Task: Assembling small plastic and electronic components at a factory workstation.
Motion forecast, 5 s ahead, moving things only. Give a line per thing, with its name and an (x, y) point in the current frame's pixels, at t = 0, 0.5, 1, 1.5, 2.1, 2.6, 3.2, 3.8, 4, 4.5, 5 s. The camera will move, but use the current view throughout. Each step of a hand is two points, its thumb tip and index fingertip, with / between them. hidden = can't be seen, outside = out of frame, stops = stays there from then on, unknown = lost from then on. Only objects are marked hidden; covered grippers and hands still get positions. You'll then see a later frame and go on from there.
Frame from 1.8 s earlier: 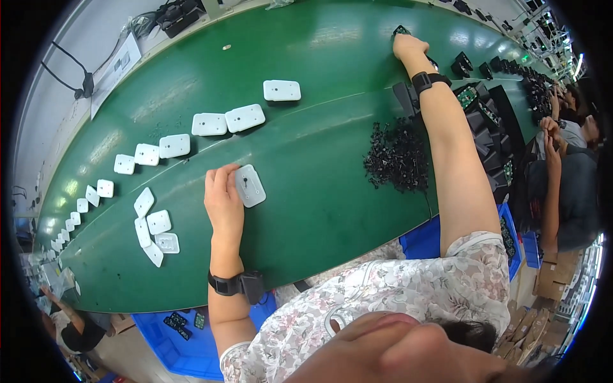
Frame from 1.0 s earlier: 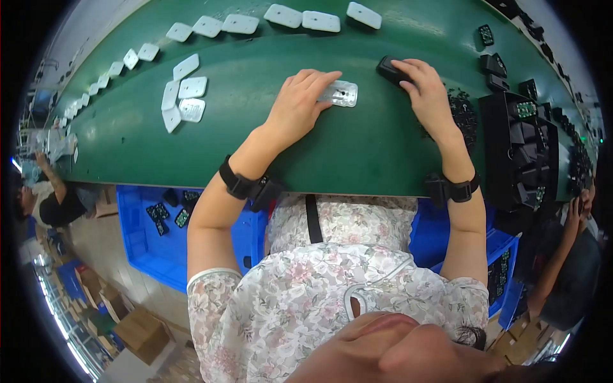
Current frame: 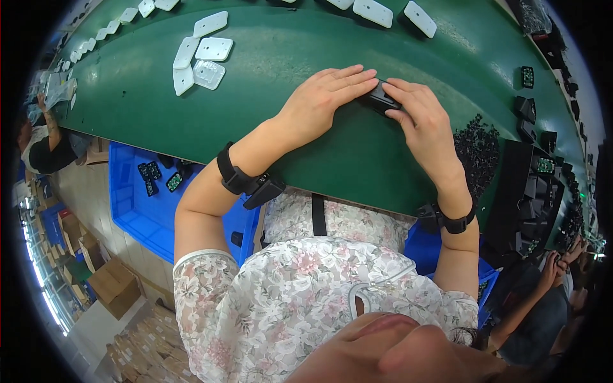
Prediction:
white plastic cover: hidden hidden (447, 92) (449, 43) (436, 31) stops
white plastic cover: (214, 49) (214, 49) (214, 49) (214, 49) (227, 48) (277, 16) (345, 52) (412, 105) (412, 94) (418, 93) (417, 105)
black housing with circuit board: (380, 96) (390, 99) (412, 51) (422, 47) (433, 43) stops
small black plastic button: hidden hidden hidden hidden hidden hidden hidden (406, 102) (405, 99) (401, 98) (377, 87)
left hand: (338, 95)/(374, 79) (358, 104)/(377, 78) (392, 89)/(392, 75) (265, 92)/(265, 81) (216, 54)/(223, 39) (270, 27)/(272, 6) (413, 103)/(414, 95) (394, 103)/(402, 98) (394, 98)/(400, 77) (398, 102)/(398, 99) (397, 106)/(399, 101)
right hand: (395, 109)/(389, 85) (397, 104)/(395, 78) (426, 78)/(429, 55) (455, 41)/(453, 36) (494, 89)/(499, 85) (485, 138)/(490, 138) (426, 94)/(423, 100) (416, 106)/(416, 103) (413, 109)/(417, 110) (408, 104)/(413, 109) (412, 108)/(422, 102)

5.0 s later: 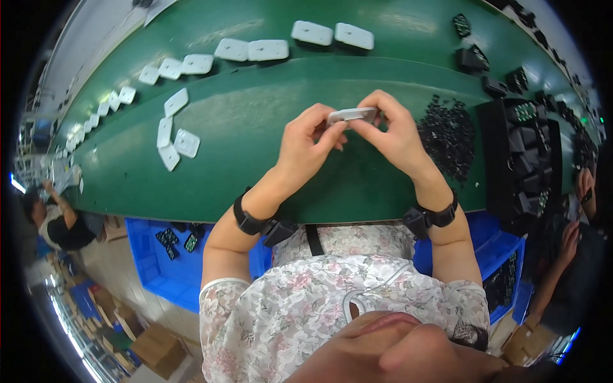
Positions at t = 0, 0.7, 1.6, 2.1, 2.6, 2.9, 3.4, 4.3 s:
white plastic cover: (351, 116) (304, 116) (320, 129) (316, 122) (312, 115) (335, 82) (381, 43) (350, 43)
white plastic cover: (187, 144) (187, 144) (187, 144) (187, 144) (187, 144) (187, 144) (190, 143) (215, 138)
black housing with circuit board: (466, 59) hidden (346, 109) (324, 123) (321, 91) (339, 60) (366, 51) (366, 51)
small black plastic button: (323, 112) (298, 111) (327, 121) hidden hidden hidden hidden hidden
left hand: (342, 123)/(344, 118) (289, 95)/(294, 92) (306, 126)/(315, 96) (292, 135)/(314, 110) (323, 120)/(315, 102) (281, 116)/(280, 105) (192, 146)/(177, 137) (215, 137)/(200, 118)
right hand: (357, 119)/(364, 110) (453, 67)/(442, 47) (366, 116)/(358, 91) (343, 128)/(327, 108) (345, 110)/(341, 80) (368, 71)/(363, 51) (384, 40)/(381, 36) (435, 102)/(441, 98)

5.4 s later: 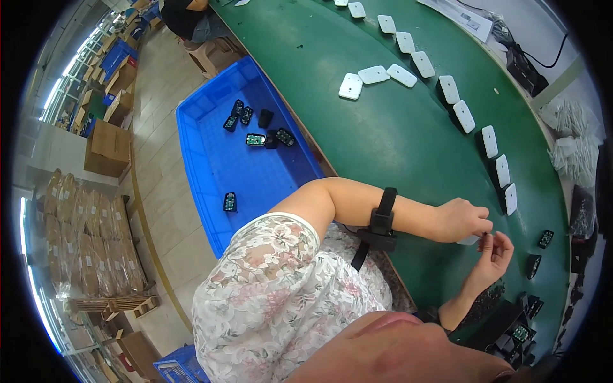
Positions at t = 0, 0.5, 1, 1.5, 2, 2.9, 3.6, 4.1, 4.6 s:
white plastic cover: (469, 238) (465, 238) (479, 237) (486, 227) (485, 236) (458, 204) (469, 217) hidden hidden
black housing with circuit board: (533, 266) (533, 266) (533, 266) (533, 266) (533, 266) (532, 254) (491, 223) (466, 214) (465, 217)
small black plastic button: hidden hidden (477, 232) (470, 224) (463, 213) (452, 195) (463, 216) hidden hidden
left hand: (477, 236)/(480, 229) (467, 230)/(473, 228) (467, 230)/(477, 225) (470, 225)/(471, 222) (470, 228)/(469, 226) (460, 182)/(462, 181) (451, 202)/(478, 195) (437, 193)/(466, 201) (438, 212)/(464, 206)
right hand: (490, 235)/(495, 231) (478, 237)/(479, 234) (480, 238)/(479, 237) (471, 232)/(472, 234) (470, 236)/(482, 235) (524, 247)/(541, 240) (483, 233)/(497, 220) (461, 225)/(473, 209) (458, 229)/(471, 212)

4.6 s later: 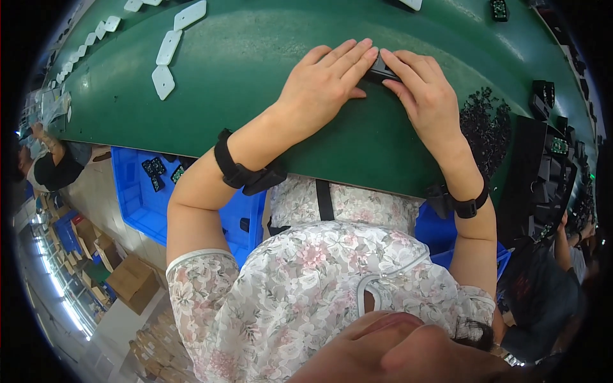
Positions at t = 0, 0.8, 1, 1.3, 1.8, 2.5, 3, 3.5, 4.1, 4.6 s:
white plastic cover: hidden (479, 28) (482, 28) (454, 9) (447, 8) stops
white plastic cover: (190, 14) (203, 6) (199, 9) (188, 12) (290, 13) (403, 71) (395, 63) (395, 66) (406, 51) (398, 44)
black housing with circuit board: (381, 69) (467, 13) (453, 15) (435, 18) (396, 2) stops
left hand: (354, 83)/(375, 53) (202, 25)/outside (184, 25)/(188, 5) (178, 21)/(179, 10) (266, 11)/outside (385, 63)/(397, 48) (378, 52)/(387, 36) (380, 56)/(389, 37) (388, 35)/(395, 26) (364, 19)/(367, 18)
right hand: (393, 81)/(390, 53) (485, 30)/(485, 19) (478, 24)/(475, 17) (448, 4)/(444, 1) (497, 64)/(500, 59) (477, 87)/(484, 85) (474, 144)/(504, 141) (484, 117)/(490, 118) (467, 71)/(474, 74) (381, 38)/(399, 23)

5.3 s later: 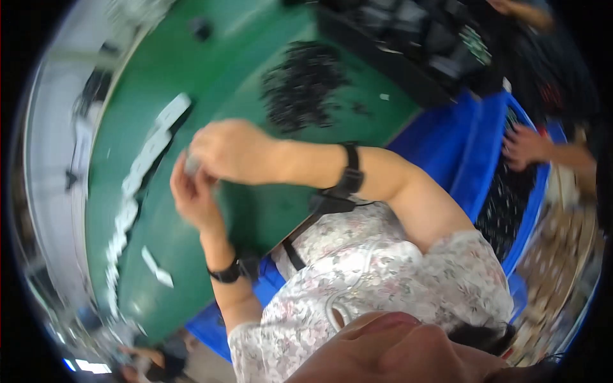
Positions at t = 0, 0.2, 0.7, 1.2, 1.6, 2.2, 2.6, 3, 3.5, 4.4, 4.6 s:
white plastic cover: (193, 165) (210, 152) (216, 140) (223, 144) (216, 146) (222, 167) (230, 148) (226, 150) (220, 142) (210, 125) (215, 68)
black housing with circuit board: (200, 28) (200, 28) (200, 28) (200, 28) (200, 28) (198, 33) (227, 99) (231, 97) (222, 155) (195, 132) (197, 67)
left hand: (200, 165)/(190, 152) (208, 163)/(203, 151) (211, 160)/(207, 157) (214, 161)/(213, 160) (193, 163)/(197, 153) (212, 164)/(192, 165) (226, 169)/(216, 152) (221, 173)/(206, 154) (214, 191)/(206, 163) (212, 168)/(203, 156) (162, 217)/(147, 219)
right hand: (203, 171)/(203, 161) (212, 152)/(215, 146) (217, 150)/(223, 147) (221, 153)/(222, 138) (208, 142)/(209, 128) (204, 42)/(187, 22) (226, 103)/(208, 73) (240, 101)/(223, 84) (229, 154)/(207, 151) (201, 133)/(187, 108) (207, 77)/(195, 58)

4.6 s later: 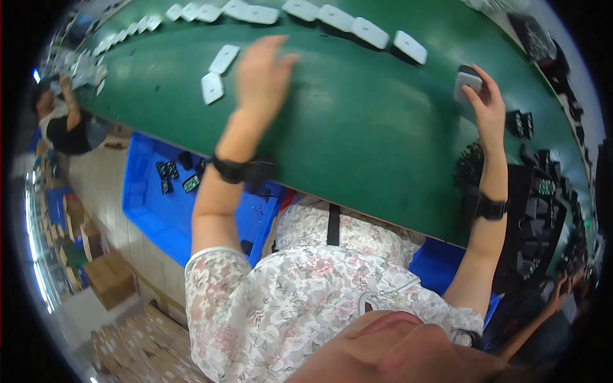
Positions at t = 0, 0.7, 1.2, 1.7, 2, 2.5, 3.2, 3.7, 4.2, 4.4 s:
white plastic cover: (467, 87) (433, 62) (422, 56) stops
white plastic cover: (224, 59) (210, 55) (314, 57) (437, 139) (434, 138) (428, 136) (433, 123) (428, 121) (433, 115) (432, 115)
black housing with circuit board: (467, 72) (429, 72) (417, 66) stops
left hand: (295, 59)/(283, 40) (214, 56)/(211, 52) (294, 46)/(299, 36) (417, 125)/(428, 125) unknown
right hand: (465, 85)/(472, 68) (444, 62)/(443, 52) (473, 165)/(481, 159) (472, 159)/(476, 158) (477, 160)/(480, 158) (488, 162)/(491, 159) (436, 118)/(445, 114) (431, 126)/(433, 120) (431, 127)/(434, 126) (428, 127)/(432, 126)

